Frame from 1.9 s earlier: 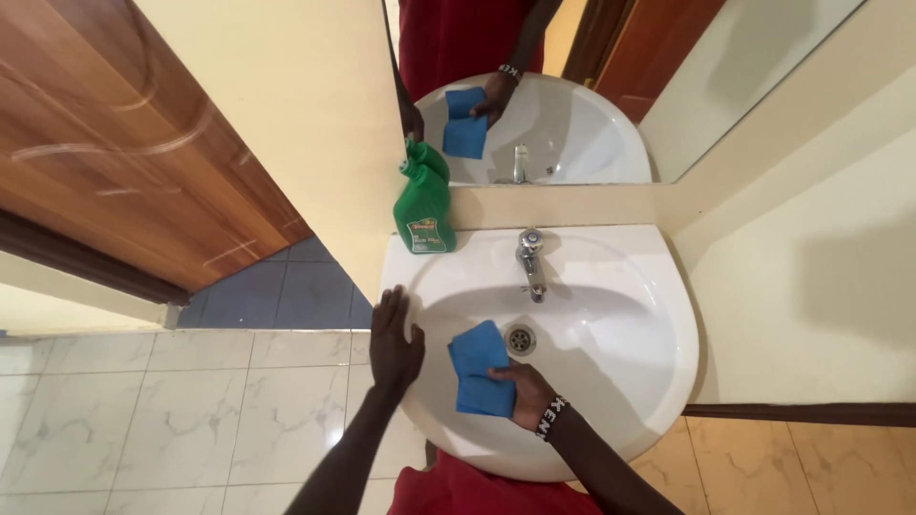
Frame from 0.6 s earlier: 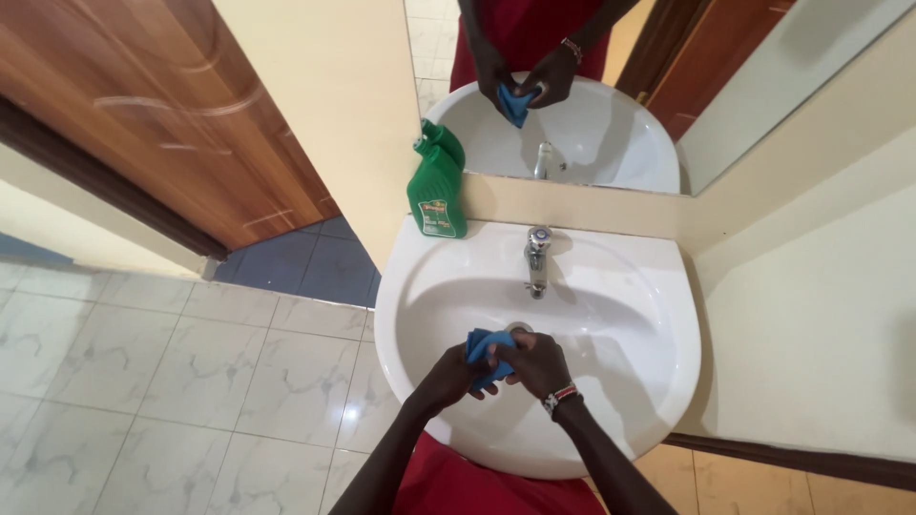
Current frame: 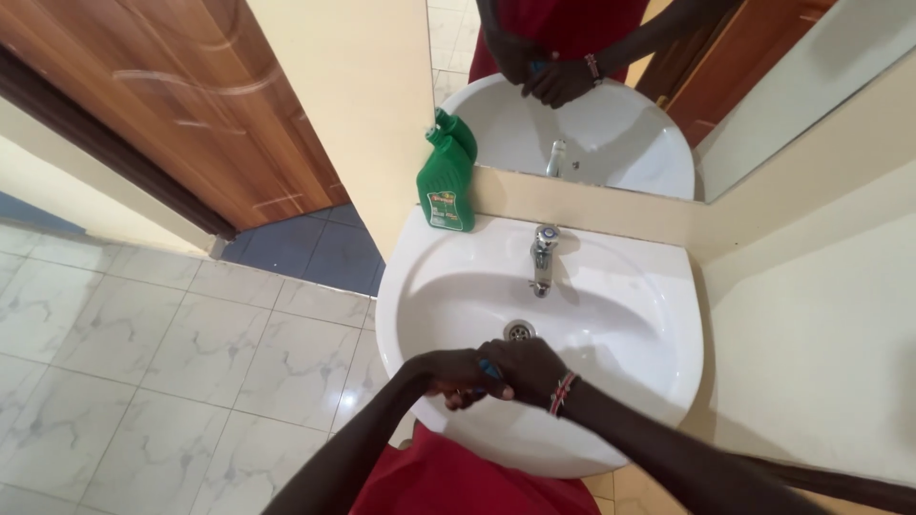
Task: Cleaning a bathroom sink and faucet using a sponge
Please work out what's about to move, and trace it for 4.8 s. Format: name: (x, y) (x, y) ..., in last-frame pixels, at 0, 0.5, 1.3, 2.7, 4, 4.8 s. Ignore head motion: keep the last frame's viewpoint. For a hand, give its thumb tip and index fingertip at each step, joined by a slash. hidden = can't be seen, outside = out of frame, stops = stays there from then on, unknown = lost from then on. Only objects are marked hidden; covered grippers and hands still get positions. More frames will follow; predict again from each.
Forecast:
blue sponge cloth: (491, 370) (512, 355) (538, 335) (521, 337) (526, 332) (526, 405)
left hand: (509, 399)/(488, 396) (525, 344)/(517, 342) (532, 349)/(525, 337) (505, 330)/(509, 339) (468, 362)/(472, 359) (474, 375)/(479, 366)
right hand: (497, 379)/(484, 355) (534, 339)/(506, 291) (544, 351)/(554, 346) (542, 335)/(540, 322) (526, 317)/(553, 317) (546, 395)/(562, 385)

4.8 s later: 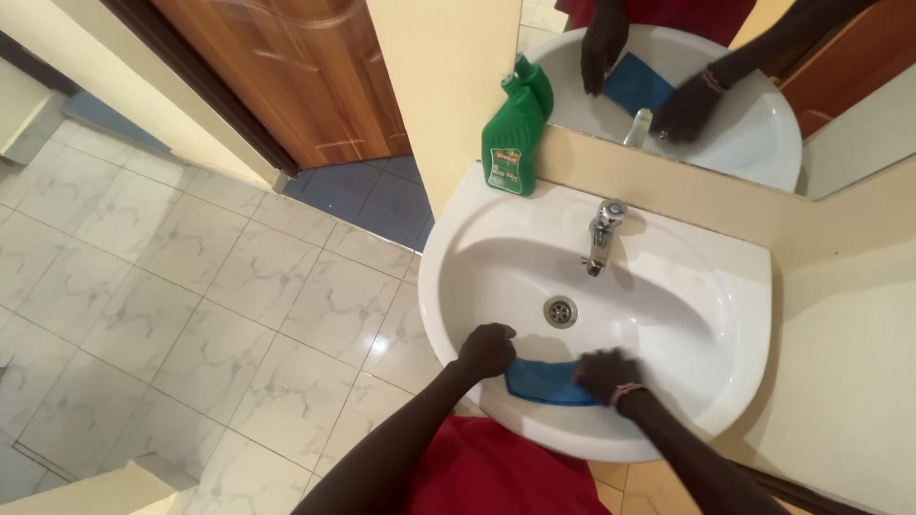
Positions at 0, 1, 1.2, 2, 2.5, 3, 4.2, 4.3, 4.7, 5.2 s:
blue sponge cloth: (551, 382) (581, 355) (562, 385) (431, 310) (422, 249) (418, 266) (518, 239) (533, 235) (542, 226) (542, 209)
left hand: (504, 343)/(510, 335) (500, 372)/(508, 365) (503, 352)/(518, 347) (395, 299)/(405, 275) (393, 303)/(394, 283) (390, 311)/(396, 292) (441, 313)/(442, 260) stops
right hand: (575, 377)/(593, 370) (567, 358)/(589, 338) (538, 372)/(567, 361) (415, 328)/(433, 308) (415, 264)/(425, 243) (412, 279)/(424, 258) (521, 214)/(528, 205) (540, 211)/(549, 202) (546, 217)/(545, 203) (551, 224)/(555, 205)

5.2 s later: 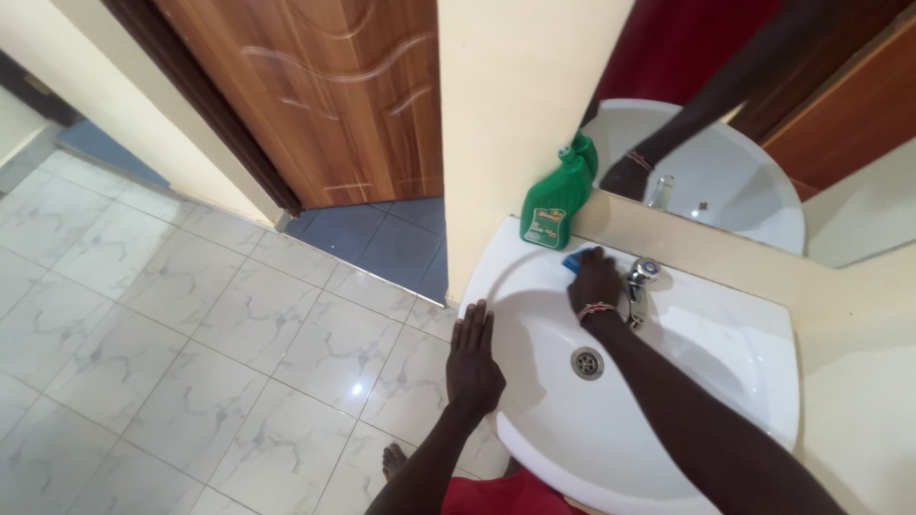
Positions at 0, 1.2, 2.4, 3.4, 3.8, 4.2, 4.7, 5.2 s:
blue sponge cloth: (574, 265) (471, 292) (542, 470) (742, 480) (771, 402) (779, 328) (750, 320) (681, 300)
left hand: (487, 363)/(491, 315) (471, 348)/(437, 309) (520, 382)/(536, 378) (524, 393)/(531, 393) (525, 392)/(531, 392) stops
right hand: (584, 279)/(586, 261) (479, 293)/(472, 291) (553, 481)/(540, 476) (745, 480)/(729, 480) (782, 400)/(771, 389) (790, 337)/(777, 314) (737, 308)/(754, 297) (672, 301)/(669, 286)

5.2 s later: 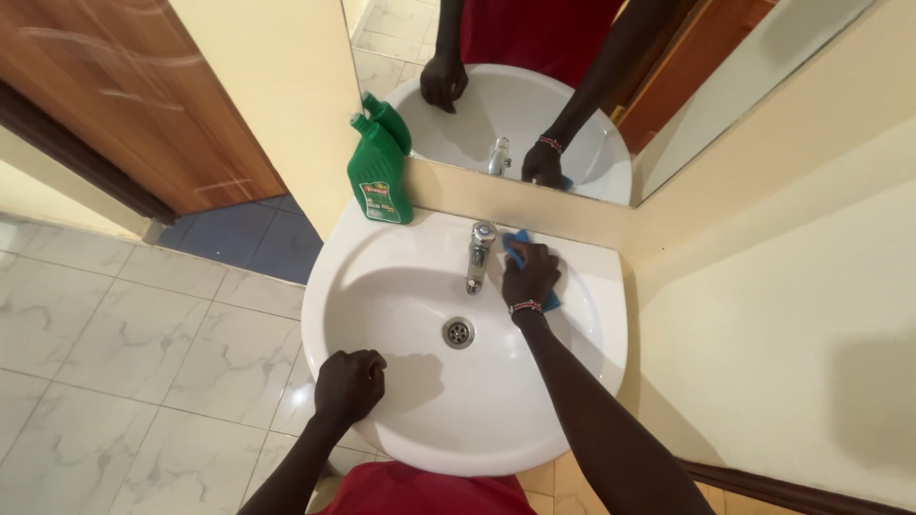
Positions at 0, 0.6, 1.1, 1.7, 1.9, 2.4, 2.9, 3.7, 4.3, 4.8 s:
blue sponge cloth: (522, 259) (579, 303) (530, 300) (497, 297) (553, 274) (507, 257) (451, 326) (439, 259) (347, 301) (333, 260)
left hand: (373, 367)/(381, 369) (374, 368)/(381, 370) (372, 369)/(380, 370) (377, 371)/(381, 372) (365, 372)/(366, 384) (370, 372)/(372, 380) stops
right hand: (515, 260)/(510, 247) (582, 300)/(567, 286) (528, 286)/(543, 272) (521, 298)/(518, 280) (567, 268)/(578, 255) (505, 263)/(500, 243) (461, 300)/(471, 305) (442, 247)/(453, 231) (356, 281)/(358, 267) (344, 257)/(322, 251)

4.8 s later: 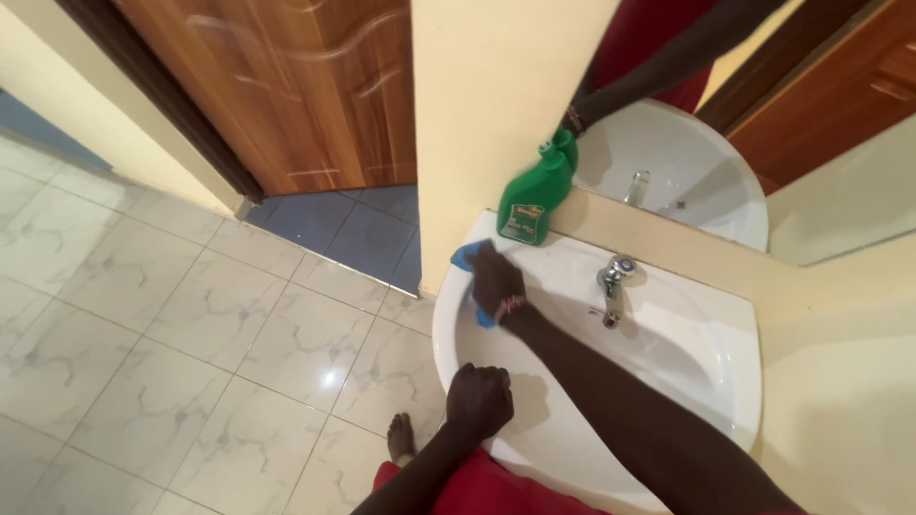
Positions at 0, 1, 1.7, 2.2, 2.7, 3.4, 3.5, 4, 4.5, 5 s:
blue sponge cloth: (472, 272) (446, 271) (444, 323) (437, 325) (438, 286) (459, 421) (465, 433) (528, 490) outside (696, 500)
left hand: (501, 388)/(498, 394) (498, 389)/(495, 400) (499, 388)/(496, 398) (501, 388)/(499, 392) (454, 390)/(472, 383) (432, 360)/(423, 341) (451, 359)/(422, 342) (481, 380)/(435, 355) (478, 382)/(434, 358) (489, 385)/(442, 365)
right hand: (484, 271)/(462, 262) (468, 281)/(443, 276) (461, 318)/(437, 328) (449, 325)/(431, 325) (461, 290)/(439, 289) (476, 420)/(462, 432) (477, 434)/(465, 445) (536, 505)/outside outside (692, 486)/(698, 514)

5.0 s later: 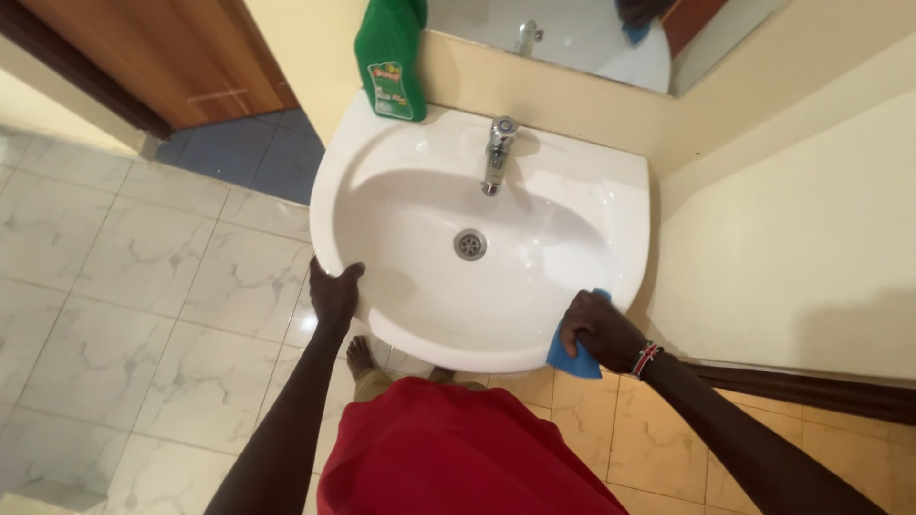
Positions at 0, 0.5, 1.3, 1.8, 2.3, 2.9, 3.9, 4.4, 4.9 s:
blue sponge cloth: (575, 345) (607, 270) (546, 253) (510, 232) (453, 216) (392, 249) (606, 149) (570, 167) (565, 196)
left hand: (367, 264)/(322, 253) (369, 259)/(325, 249) (363, 253)/(324, 242) (355, 248)/(329, 241) (352, 247)/(326, 240) (352, 254)/(325, 244) (356, 251)/(318, 240) (348, 254)/(317, 248) (345, 255)/(317, 245)
right hand: (573, 334)/(575, 357) (595, 289)/(586, 282) (557, 264)/(566, 260) (515, 236)/(517, 232) (454, 220)/(459, 215) (390, 265)/(395, 255) (596, 160)/(604, 150) (566, 181)/(569, 176) (561, 207)/(569, 208)

